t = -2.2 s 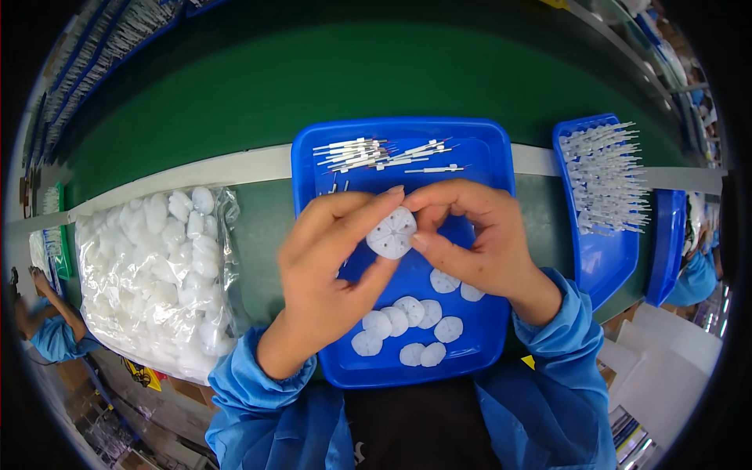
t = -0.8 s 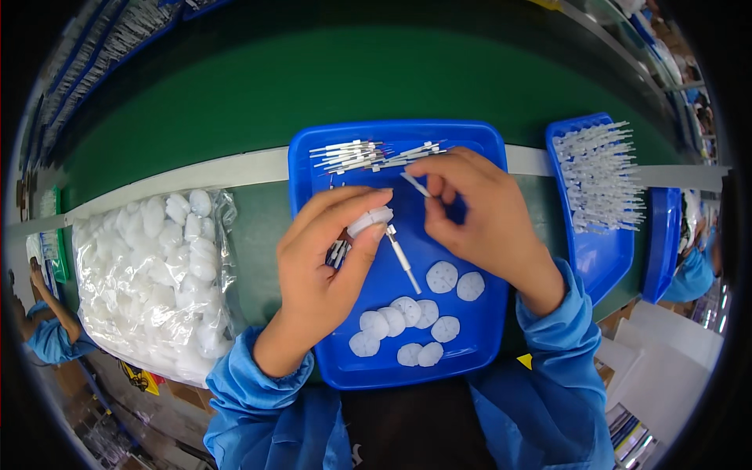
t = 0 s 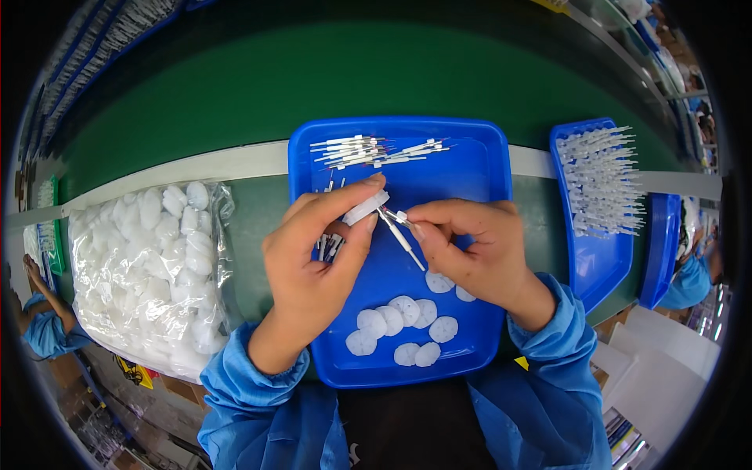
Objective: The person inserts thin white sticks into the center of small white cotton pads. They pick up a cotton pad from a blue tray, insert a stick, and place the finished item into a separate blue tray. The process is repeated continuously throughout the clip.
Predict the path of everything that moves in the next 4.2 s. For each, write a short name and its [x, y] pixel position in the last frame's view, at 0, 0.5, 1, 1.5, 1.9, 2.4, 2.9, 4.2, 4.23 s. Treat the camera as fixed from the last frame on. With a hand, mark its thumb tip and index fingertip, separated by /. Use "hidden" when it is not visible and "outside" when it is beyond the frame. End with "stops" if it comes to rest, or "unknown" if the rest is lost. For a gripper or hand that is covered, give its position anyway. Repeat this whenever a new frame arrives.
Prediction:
white round perforated disc: [365, 208] [373, 210] [385, 216] [393, 225] [402, 226] [373, 224] [369, 223] [381, 218] [382, 218]
thin white stick: [402, 240] [398, 243] hidden hidden hidden [392, 268] [397, 264] [404, 255] [405, 255]
thin white stick: [409, 222] [406, 218] [407, 206] [399, 228] [391, 248] [381, 274] [385, 272] hidden hidden
thin white stick: hidden hidden hidden hidden hidden hidden [414, 200] [400, 210] [400, 210]
left hand: [368, 221]/[372, 184] [361, 218]/[378, 186] [389, 246]/[385, 199] [394, 251]/[399, 196] [397, 246]/[407, 199] [373, 228]/[384, 199] [372, 230]/[375, 198] [373, 233]/[382, 198] [375, 235]/[381, 199]
right hand: [415, 233]/[408, 218] [404, 228]/[406, 218] [409, 224]/[416, 210] [415, 229]/[411, 197] [418, 225]/[417, 202] [424, 168]/[424, 161] [437, 201]/[436, 193] [404, 218]/[410, 208] [403, 218]/[409, 210]

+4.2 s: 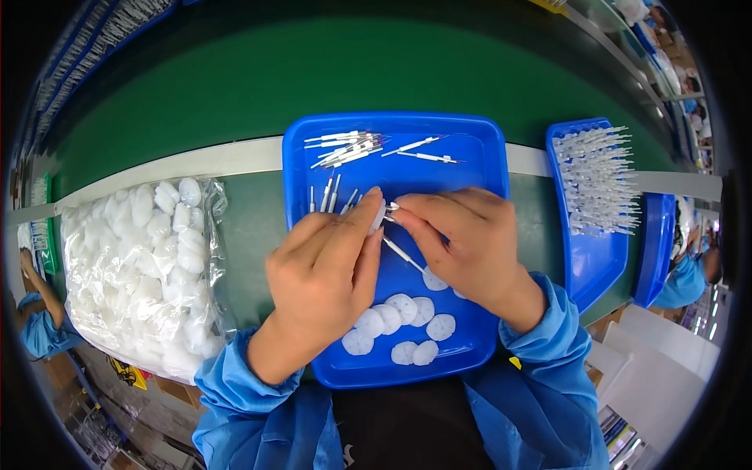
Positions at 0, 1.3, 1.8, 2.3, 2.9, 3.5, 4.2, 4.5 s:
white round perforated disc: [377, 215] [391, 224] [395, 227] [355, 220] [356, 205] [373, 212] [378, 219] [390, 229]
thin white stick: [401, 253] hidden hidden [358, 277] [368, 261] [383, 257] hidden hidden
thin white stick: hidden hidden hidden [373, 269] [376, 248] [387, 251] hidden hidden
thin white stick: [396, 207] hidden hidden [385, 263] [394, 239] [402, 240] hidden hidden
thin white stick: [430, 157] [430, 157] [430, 157] [417, 165] [411, 226] [404, 216] [404, 209] hidden
left hand: [370, 232]/[377, 196] [385, 238]/[390, 201] [390, 243]/[395, 206] [365, 235]/[372, 195] [352, 221]/[358, 179] [363, 228]/[380, 190] [386, 243]/[378, 190] [384, 251]/[383, 207]
right hand: [399, 215]/[405, 207] [406, 241]/[401, 201] [411, 238]/[406, 208] [439, 174]/[425, 155] [409, 235]/[405, 215] [402, 232]/[407, 218] [403, 226]/[409, 208] [410, 238]/[405, 198]

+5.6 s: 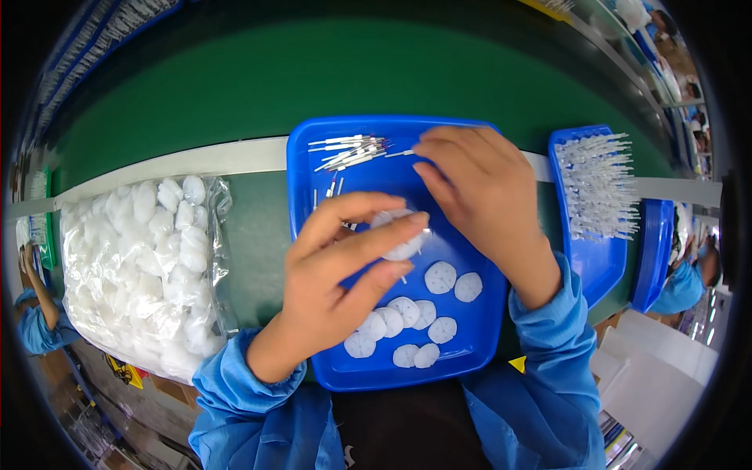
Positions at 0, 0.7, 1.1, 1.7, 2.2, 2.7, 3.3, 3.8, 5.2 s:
white round perforated disc: [398, 234] [373, 214] [371, 210] [381, 214] [380, 225] [375, 223] [395, 240] [400, 241] [407, 256]
thin white stick: [408, 153] [424, 226] [412, 224] [412, 221] [404, 220] hidden hidden hidden hidden
left hand: [396, 268]/[406, 218] [359, 234]/[370, 186] [361, 232]/[375, 196] [367, 233]/[384, 196] [371, 243]/[383, 208] [384, 249]/[372, 197] [393, 259]/[400, 220] [400, 264]/[404, 218] [386, 261]/[391, 253]
right hand: [431, 169]/[429, 150] [421, 230]/[417, 215] [416, 238]/[412, 220] [408, 234]/[416, 221] [417, 236]/[418, 217] [420, 231]/[419, 197] [409, 250]/[404, 213] [421, 245]/[416, 221] [431, 260]/[427, 248]

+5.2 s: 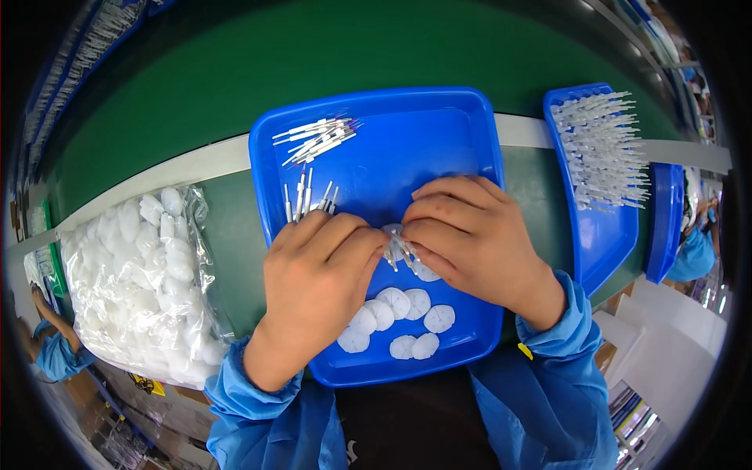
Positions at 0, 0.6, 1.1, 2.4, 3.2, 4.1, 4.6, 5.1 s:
white round perforated disc: [396, 243] [611, 242] [607, 247] hidden hidden hidden hidden hidden
white round perforated disc: [363, 320] [363, 320] [363, 320] [344, 161] [354, 179] [368, 187] [377, 198] [383, 200]
thin white stick: hidden hidden hidden [406, 175] [397, 185] [411, 190] hidden hidden
left hand: [374, 250]/[378, 242] [339, 291]/[350, 282] [335, 293]/[347, 281] [352, 185]/[353, 125] [347, 196]/[360, 152] [382, 220]/[358, 159] [382, 220]/[368, 178] [387, 216]/[382, 185]
right hand: [423, 246]/[417, 233] [603, 254]/[610, 247] [600, 234]/[603, 227] [398, 192]/[406, 163] [390, 198]/[395, 182] [392, 199]/[395, 167] [398, 207]/[394, 168] [404, 217]/[397, 175]

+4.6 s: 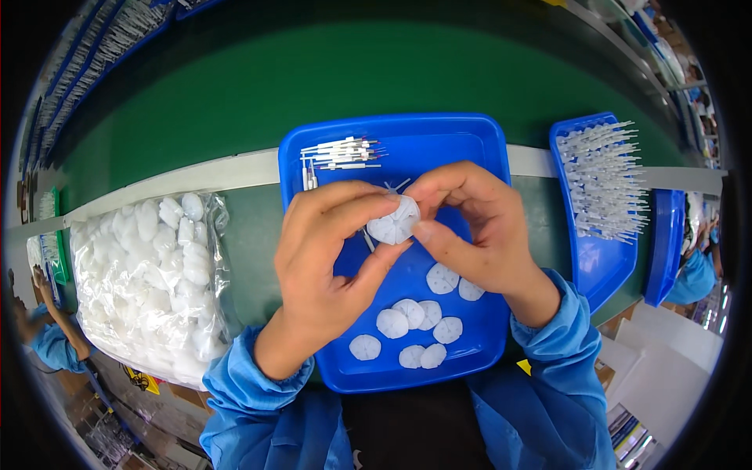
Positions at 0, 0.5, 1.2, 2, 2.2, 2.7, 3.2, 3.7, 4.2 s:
white round perforated disc: [394, 220] [401, 221] [343, 189] [378, 203] [382, 208] [379, 209] [396, 216] [338, 196] [366, 201]
thin white stick: hidden hidden [378, 229] [404, 239] [406, 228] [428, 214] [399, 231] [363, 254] [384, 254]
thin white stick: hidden hidden [419, 211] [409, 211] [403, 203] [403, 201] [389, 222] [370, 248] [398, 248]
thin white stick: [394, 192] [394, 192] [394, 192] hidden hidden hidden hidden [383, 200] [413, 220]
left hand: [395, 239]/[387, 202] [401, 236]/[400, 208] [347, 201]/[351, 160] [366, 214]/[380, 179] [369, 217]/[384, 186] [390, 231]/[373, 183] [391, 238]/[397, 196] [342, 211]/[346, 171] [361, 217]/[366, 173]
right hand: [412, 229]/[410, 193] [417, 238]/[413, 200] [425, 216]/[419, 205] [407, 225]/[409, 208] [398, 217]/[406, 208] [405, 212]/[405, 192] [413, 220]/[412, 191] [411, 212]/[403, 200] [409, 226]/[402, 203]

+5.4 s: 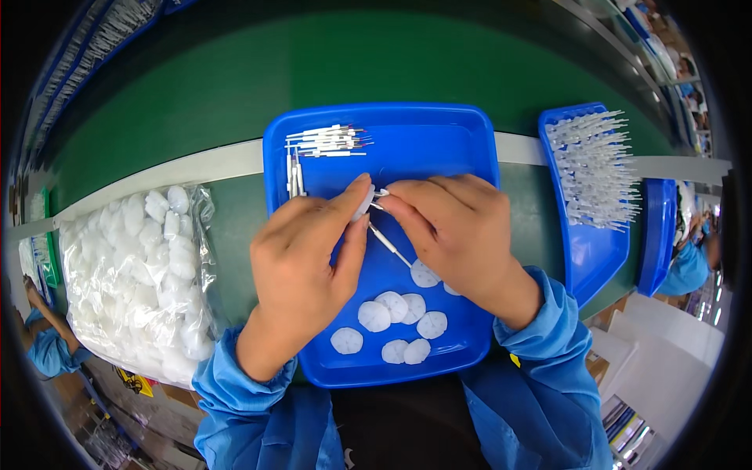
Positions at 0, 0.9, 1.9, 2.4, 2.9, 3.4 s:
white round perforated disc: [363, 202] [379, 210] [293, 179] [343, 192] [351, 195] [366, 198]
thin white stick: [388, 243] hidden [320, 236] [348, 250] [365, 257] [370, 243]
thin white stick: hidden hidden hidden [355, 243] [373, 247] [376, 246]
thin white stick: [387, 193] hidden [338, 216] [369, 237] [390, 237] [388, 229]
thin white stick: [348, 236] [348, 236] [393, 225] [417, 220] [399, 210] [390, 203]
left hand: [355, 218]/[366, 180] [372, 229]/[382, 179] [288, 192]/[304, 146] [334, 204]/[346, 157] [339, 213]/[348, 174] [354, 219]/[367, 181]
right hand: [388, 204]/[398, 194] [395, 221]/[393, 190] [384, 239]/[363, 227] [406, 231]/[417, 208] [397, 220]/[395, 202] [391, 216]/[395, 203]

